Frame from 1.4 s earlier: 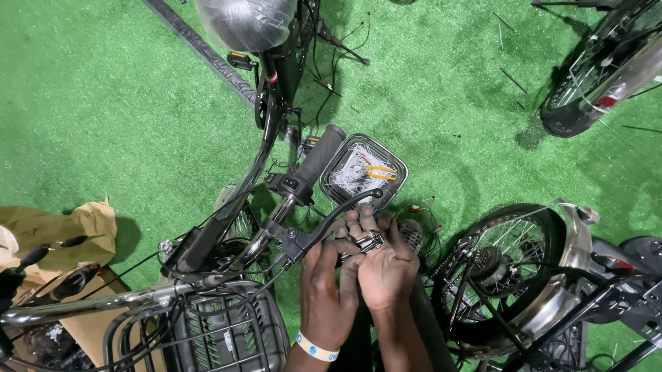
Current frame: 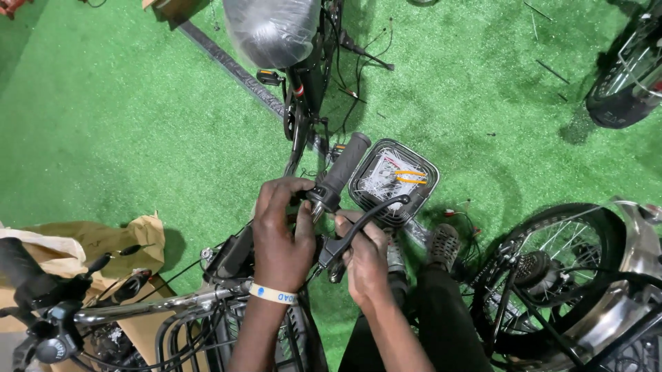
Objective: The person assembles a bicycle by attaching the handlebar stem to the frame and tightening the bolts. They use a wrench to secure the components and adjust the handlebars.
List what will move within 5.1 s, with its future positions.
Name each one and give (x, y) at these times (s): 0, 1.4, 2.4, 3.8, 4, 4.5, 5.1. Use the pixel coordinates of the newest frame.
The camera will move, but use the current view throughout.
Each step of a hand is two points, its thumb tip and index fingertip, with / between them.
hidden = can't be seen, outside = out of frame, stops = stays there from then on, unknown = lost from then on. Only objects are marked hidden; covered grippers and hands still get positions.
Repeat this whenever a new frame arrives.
folding hex key set: (338, 269) (279, 244) (205, 202) (193, 199) (198, 199) (178, 161) (175, 196)
chrome bicycle handlebar: (212, 298) (133, 271) (99, 263) (102, 262) (101, 264) (106, 261) (80, 258)
dark rubber handlebar grip: (346, 161) (249, 123) (184, 103) (166, 99) (164, 102) (169, 98) (138, 101)
left hand: (306, 206)/(308, 189) (205, 223)/(199, 177) (146, 185)/(139, 155) (137, 183)/(136, 151) (138, 183)/(137, 151) (141, 181)/(140, 152) (107, 175)/(110, 150)
right hand: (336, 216)/(334, 210) (252, 200)/(247, 190) (190, 158)/(191, 153) (183, 153)/(185, 146) (182, 154)/(186, 150) (170, 155)/(168, 152) (141, 150)/(146, 140)

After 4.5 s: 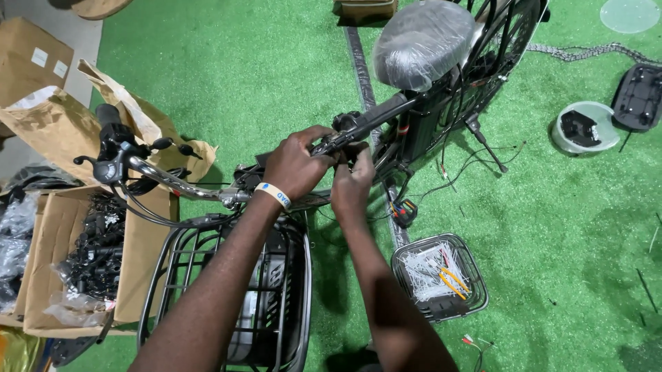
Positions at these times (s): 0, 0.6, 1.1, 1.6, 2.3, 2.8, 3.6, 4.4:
folding hex key set: (350, 162) (323, 186) (309, 185) (326, 200) (333, 201) (359, 168) (355, 162) (385, 196)
chrome bicycle handlebar: (230, 196) (205, 175) (201, 189) (221, 215) (231, 215) (238, 210) (238, 213) (263, 243)
dark rubber handlebar grip: (385, 112) (353, 94) (339, 98) (359, 111) (370, 111) (370, 109) (368, 110) (391, 133)
left hand: (327, 164)/(336, 138) (299, 138)/(309, 117) (291, 151)/(300, 128) (313, 163)/(321, 141) (320, 159)/(325, 138) (321, 155)/(324, 149) (321, 155)/(325, 142) (358, 203)/(360, 174)
right hand: (348, 153)/(349, 150) (334, 136)/(335, 127) (321, 141)/(329, 134) (340, 161)/(347, 150) (348, 156)/(348, 153) (352, 153)/(349, 147) (346, 151)/(343, 144) (379, 184)/(376, 183)

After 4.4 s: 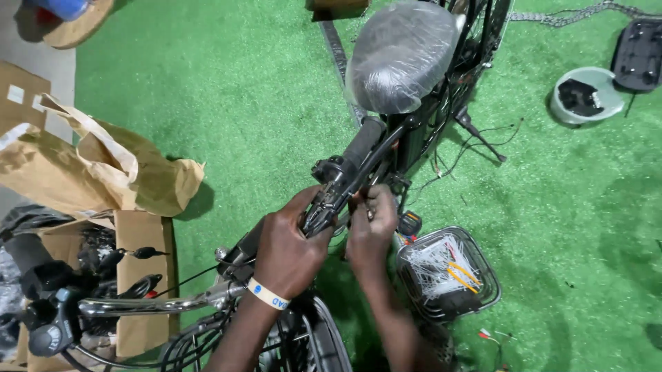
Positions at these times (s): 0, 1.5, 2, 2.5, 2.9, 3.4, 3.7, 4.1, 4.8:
folding hex key set: (368, 212) (408, 327) (398, 294) (390, 287) (372, 293) (443, 348) (572, 245) (508, 324) (552, 350)
chrome bicycle handlebar: (222, 296) (221, 346) (211, 351) (195, 349) (194, 343) outside outside outside outside
dark rubber handlebar grip: (362, 143) (415, 213) (403, 207) (393, 199) (389, 196) (399, 224) (436, 257) (531, 313) (559, 304)
left hand: (333, 231)/(332, 194) (367, 328)/(354, 259) (349, 320)/(350, 255) (323, 298)/(334, 253) (319, 297)/(328, 252) (333, 354)/(340, 289) outside/(366, 326) outside outside/(503, 355)
right hand: (360, 199)/(357, 198) (411, 289)/(390, 330) (382, 279)/(390, 293) (374, 289)/(378, 275) (367, 276)/(368, 271) (446, 294)/(436, 314) (499, 230)/(518, 225) (480, 346)/(481, 323) outside/(499, 340)

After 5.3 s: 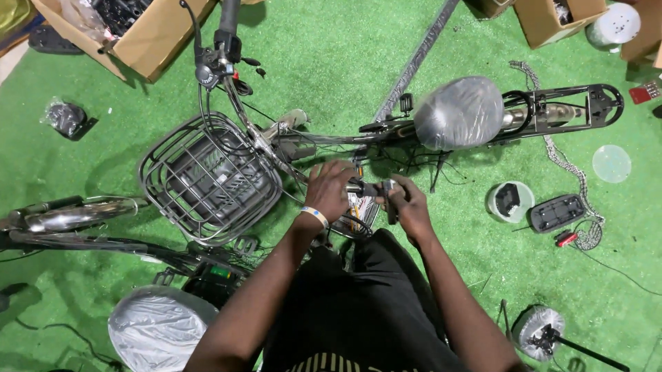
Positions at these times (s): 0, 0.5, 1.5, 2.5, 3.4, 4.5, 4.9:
folding hex key set: (390, 198) (378, 161) (354, 154) (343, 146) stops
chrome bicycle handlebar: (267, 150) (271, 144) (280, 139) (261, 133) (266, 141) (266, 136) (265, 141)
dark rubber handlebar grip: (385, 190) (387, 175) (380, 187) (380, 187) (386, 183) (376, 175) (384, 181)
left hand: (343, 190)/(354, 178) (346, 187)/(348, 169) (359, 158)/(343, 167) (348, 155)/(331, 161) (351, 158)/(335, 162) (346, 156)/(332, 159) (350, 153)/(335, 156)
right hand: (391, 188)/(394, 176) (372, 165)/(375, 150) (467, 180)/(457, 182) (484, 170)/(465, 173) (374, 189)/(376, 182) (361, 197)/(378, 191) (379, 180)/(381, 174)

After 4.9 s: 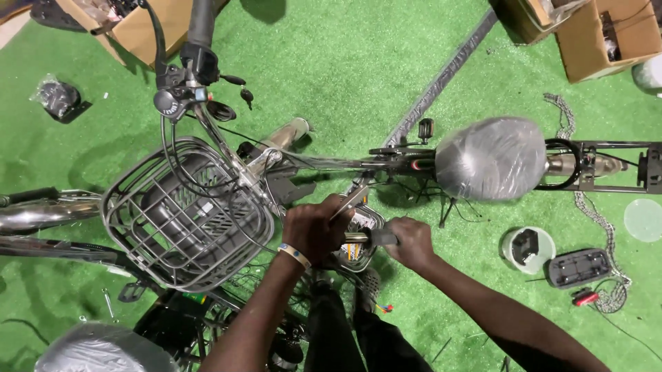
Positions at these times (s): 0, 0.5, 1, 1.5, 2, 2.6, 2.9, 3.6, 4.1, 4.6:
left hand: (352, 211)/(332, 211) (343, 220)/(330, 208) (349, 216)/(339, 205) (343, 215)/(333, 208) (346, 210)/(333, 208) (339, 219)/(334, 216) (334, 212)/(333, 208) (344, 217)/(333, 213) stops
right hand: (385, 236)/(387, 229) (376, 255)/(391, 245) (381, 240)/(393, 238) (382, 234)/(385, 219) (378, 250)/(394, 242) (389, 238)/(400, 236) (382, 248)/(393, 243) (375, 248)/(381, 239) (381, 247)/(388, 239) (370, 240)/(377, 228)

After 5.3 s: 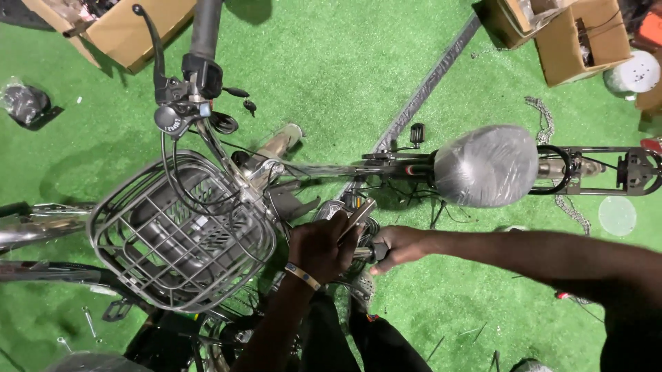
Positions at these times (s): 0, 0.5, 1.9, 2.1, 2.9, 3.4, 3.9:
chrome bicycle handlebar: (251, 190) (254, 187) (258, 198) (255, 194) (260, 197) (271, 188) (272, 196)
dark rubber handlebar grip: (385, 250) (394, 244) (401, 247) (395, 245) (404, 248) (412, 248) (415, 244)
left hand: (352, 240)/(348, 227) (365, 229)/(348, 222) (367, 233)/(344, 230) (368, 233)/(343, 231) (354, 237)/(341, 230) (358, 227)/(344, 229) (362, 228)/(347, 228)
right hand: (374, 264)/(388, 256) (390, 252)/(397, 244) (387, 242)/(394, 238) (386, 248)/(392, 244) (430, 231)/(421, 228) (407, 203)/(377, 210) (460, 224)/(449, 224)

